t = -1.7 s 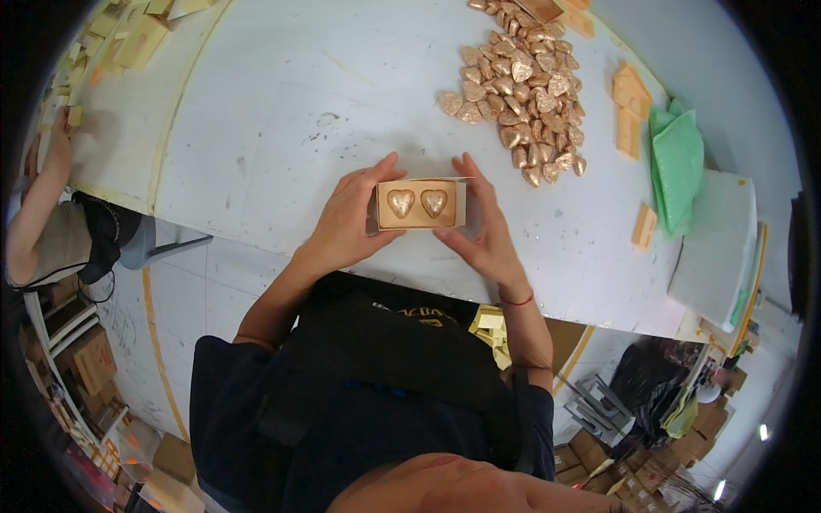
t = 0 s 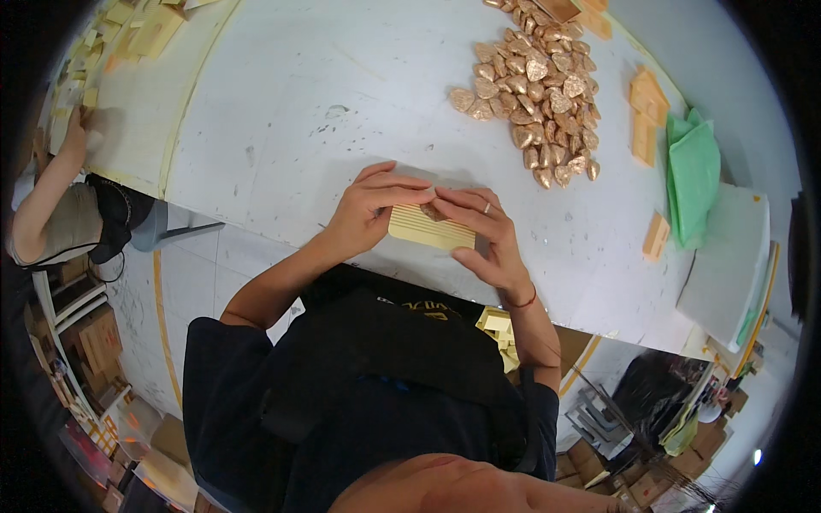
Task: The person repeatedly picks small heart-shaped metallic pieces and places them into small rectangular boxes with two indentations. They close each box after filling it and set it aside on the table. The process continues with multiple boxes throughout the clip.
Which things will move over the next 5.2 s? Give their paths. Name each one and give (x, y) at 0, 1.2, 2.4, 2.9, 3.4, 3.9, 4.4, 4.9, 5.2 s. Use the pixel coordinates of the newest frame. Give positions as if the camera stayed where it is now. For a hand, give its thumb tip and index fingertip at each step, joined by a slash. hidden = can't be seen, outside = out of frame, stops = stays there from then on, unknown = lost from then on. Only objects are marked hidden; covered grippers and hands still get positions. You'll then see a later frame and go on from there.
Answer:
yellow gift box: (558, 8) (558, 8) (558, 8) (425, 113) (412, 186) (416, 195) stops
gold foil heart: hidden hidden hidden (538, 152) (478, 168) (397, 193) stops
gold foil heart: hidden hidden hidden hidden (548, 179) (548, 179) (531, 170) (434, 198) (431, 196)
left hand: (397, 202)/(430, 195) (401, 244)/(410, 234) outside (383, 77)/(386, 69) (383, 165)/(392, 160) (386, 166)/(396, 162) (386, 200)/(400, 148) (395, 205)/(409, 162) (396, 207)/(411, 166)
right hand: (441, 254)/(439, 208) (438, 244)/(433, 214) (532, 309)/(540, 306) (534, 159)/(541, 138) (412, 215)/(392, 200) (414, 211)/(402, 194) (530, 184)/(541, 167) (435, 217)/(447, 195) (434, 210)/(446, 193)

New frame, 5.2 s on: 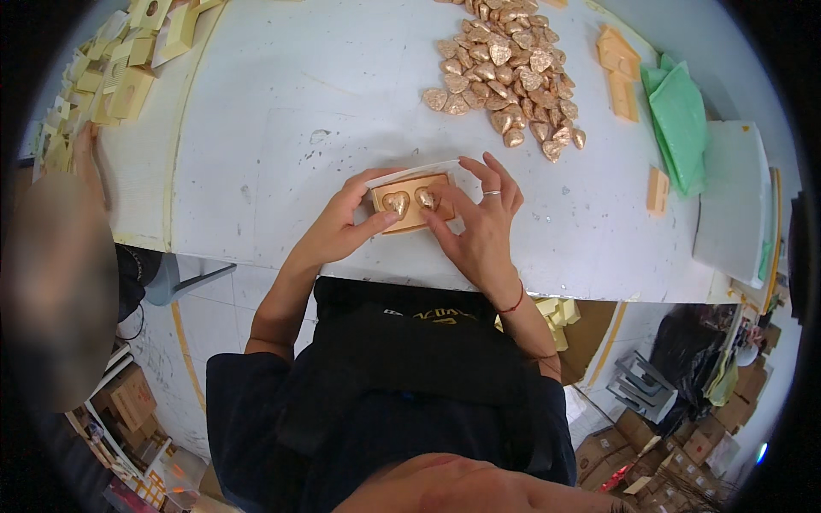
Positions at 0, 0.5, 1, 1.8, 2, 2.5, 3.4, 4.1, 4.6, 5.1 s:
yellow gift box: outside outside outside outside outside outside outside outside outside (371, 159)
left hand: (394, 216)/(400, 174) (401, 206)/(411, 182) (396, 215)/(419, 194) (383, 242)/(382, 239) (380, 239)/(379, 238) (379, 238)/(374, 242) (390, 229)/(395, 230) outside outside (351, 202)/(356, 186)
right hand: (432, 211)/(440, 192) (446, 214)/(429, 183) (419, 244)/(409, 208) (440, 241)/(431, 231) (442, 238)/(436, 229) (457, 237)/(445, 232) (444, 245)/(441, 236) (529, 239)/(534, 218) (503, 153)/(511, 129) (497, 150)/(512, 136)

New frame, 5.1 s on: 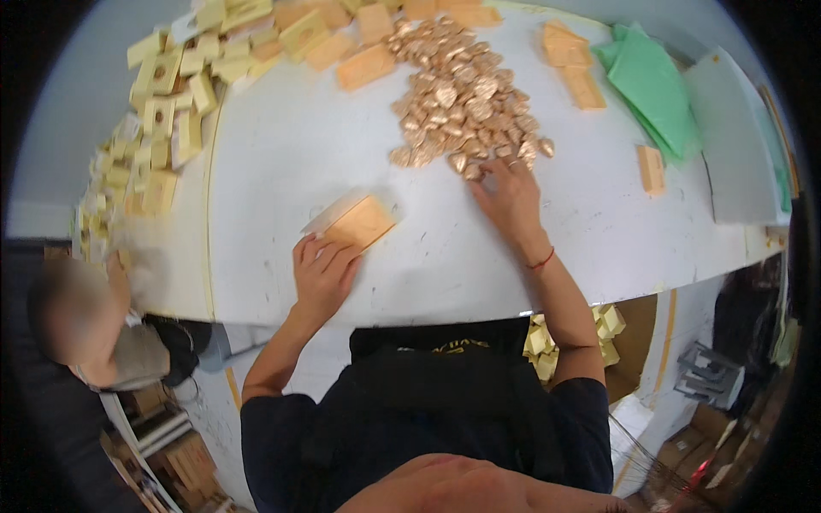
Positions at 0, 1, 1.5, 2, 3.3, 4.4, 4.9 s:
yellow gift box: (357, 222) (370, 237) (379, 239) stops
gold foil heart: (473, 172) (364, 244) (374, 243) (376, 242) (380, 242) (381, 240) (383, 251)
gold foil heart: hidden (447, 165) (459, 162) (435, 252) (402, 230) (403, 228) (409, 241)
left hand: (356, 261)/(355, 247) (387, 266)/(338, 233) (385, 269)/(354, 241) (386, 267)/(353, 241) (389, 269)/(356, 236) (387, 270)/(365, 237) (375, 252)/(365, 239)
right hand: (475, 185)/(484, 168) (380, 255)/(369, 237) (464, 173)/(466, 154) (463, 225)/(454, 196) (402, 240)/(415, 227) (413, 242)/(405, 229) (422, 245)/(397, 222)

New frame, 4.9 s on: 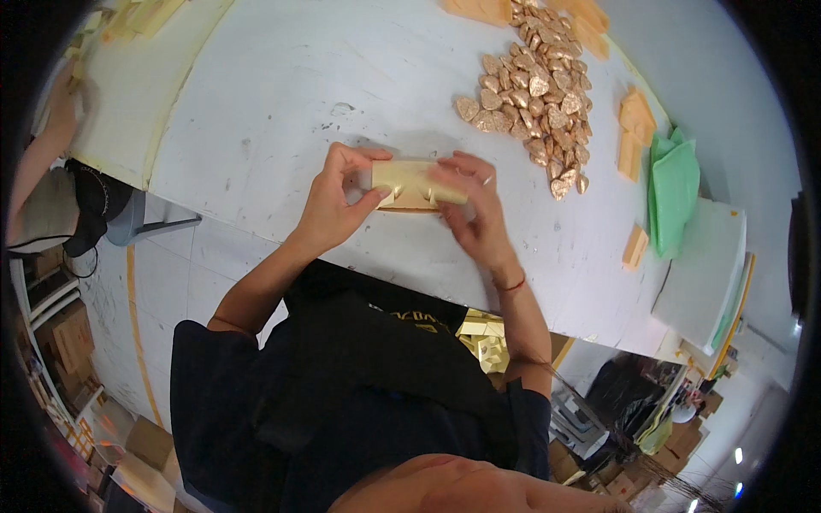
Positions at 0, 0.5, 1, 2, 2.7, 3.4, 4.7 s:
left hand: (386, 189)/(384, 170) (379, 210)/(400, 182) (379, 219)/(384, 214) outside unknown
right hand: (436, 205)/(433, 172) (422, 218)/(418, 187) (438, 224)/(429, 208) (544, 252)/(545, 247) (469, 164)/(468, 164) (464, 144)/(465, 146) (482, 128)/(489, 122)

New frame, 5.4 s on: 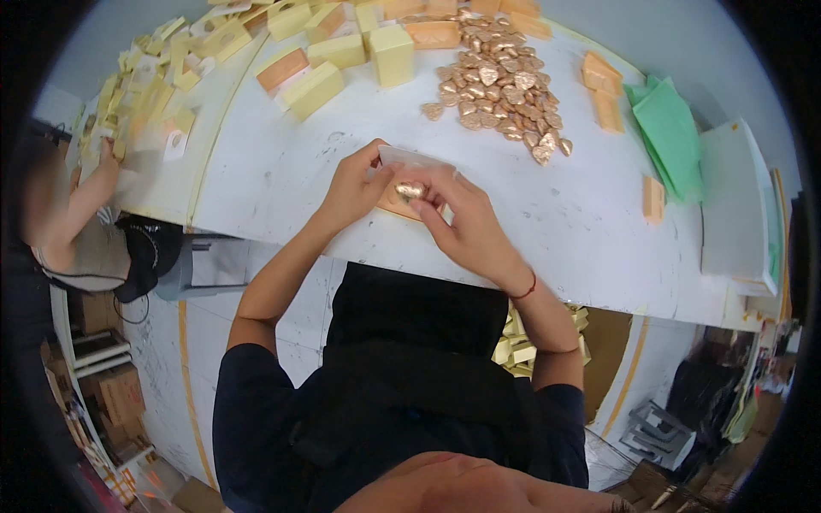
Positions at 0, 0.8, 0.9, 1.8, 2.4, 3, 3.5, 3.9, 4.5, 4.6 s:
yellow gift box: (413, 190) (417, 202) (417, 200) (422, 203) (421, 203) (422, 212) stops
gold foil heart: (410, 190) (398, 201) (397, 200) (401, 201) (399, 201) (405, 211) hidden hidden hidden hidden
gold foil heart: (432, 112) (432, 112) (432, 112) (431, 192) (428, 192) (430, 209) hidden hidden hidden hidden
left hand: (398, 166)/(395, 162) (381, 192)/(385, 181) (380, 191)/(384, 179) (395, 219)/(378, 176) (392, 218)/(384, 179) (408, 201)/(413, 188) (394, 211)/(406, 204) (394, 228)/(399, 217) (385, 231)/(396, 222) (387, 233)/(398, 224)
right hand: (418, 205)/(403, 179) (421, 191)/(413, 174) (431, 175)/(425, 155) (436, 200)/(438, 186) (445, 193)/(453, 168) (433, 208)/(421, 190) (425, 231)/(415, 201) (431, 230)/(419, 201) (440, 237)/(420, 209) (440, 240)/(419, 212)

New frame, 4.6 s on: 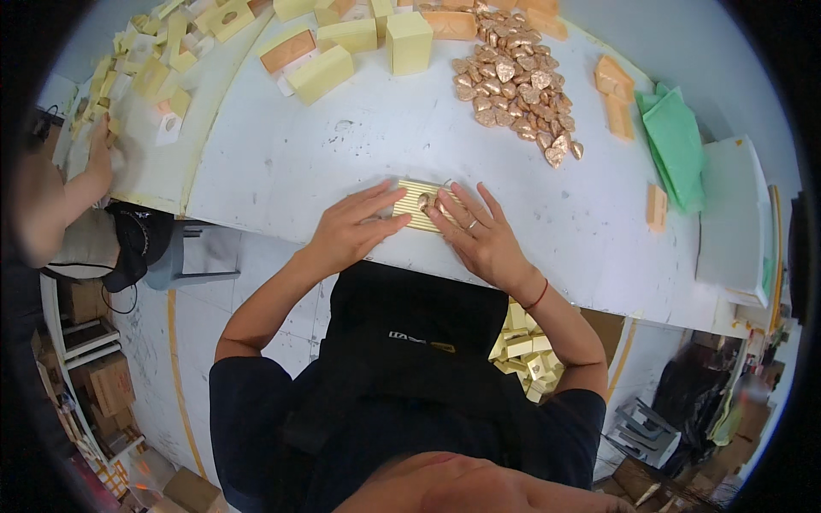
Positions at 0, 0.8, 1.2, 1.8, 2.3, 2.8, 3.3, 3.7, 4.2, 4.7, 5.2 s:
yellow gift box: (409, 42) (458, 109) (445, 170) (448, 173) (449, 173) (449, 174) (450, 177) (450, 175) (462, 187) stops
gold foil heart: hidden hidden (524, 130) (435, 172) (432, 173) (434, 173) (435, 177) (434, 175) (441, 191) (447, 187) (453, 183)
gold foil heart: hidden hidden hidden hidden (526, 132) (519, 162) (463, 174) (463, 177) (471, 193) (470, 189) (469, 186)
left hand: (395, 229)/(407, 220) (454, 142)/(469, 107) (418, 193)/(415, 96) (428, 203)/(424, 127) (423, 202)/(419, 127) (426, 201)/(421, 130) (428, 205)/(427, 132) (427, 203)/(428, 135) (437, 188)/(453, 163) (433, 200)/(450, 181) (432, 204)/(430, 201)
right hand: (449, 237)/(430, 208) (521, 140)/(525, 120) (516, 135)/(524, 121) (443, 195)/(428, 171) (522, 144)/(520, 128) (506, 171)/(523, 165) (464, 182)/(476, 170) (498, 172)/(497, 149) (470, 203)/(461, 168) (475, 208)/(463, 184) (486, 221)/(477, 207)

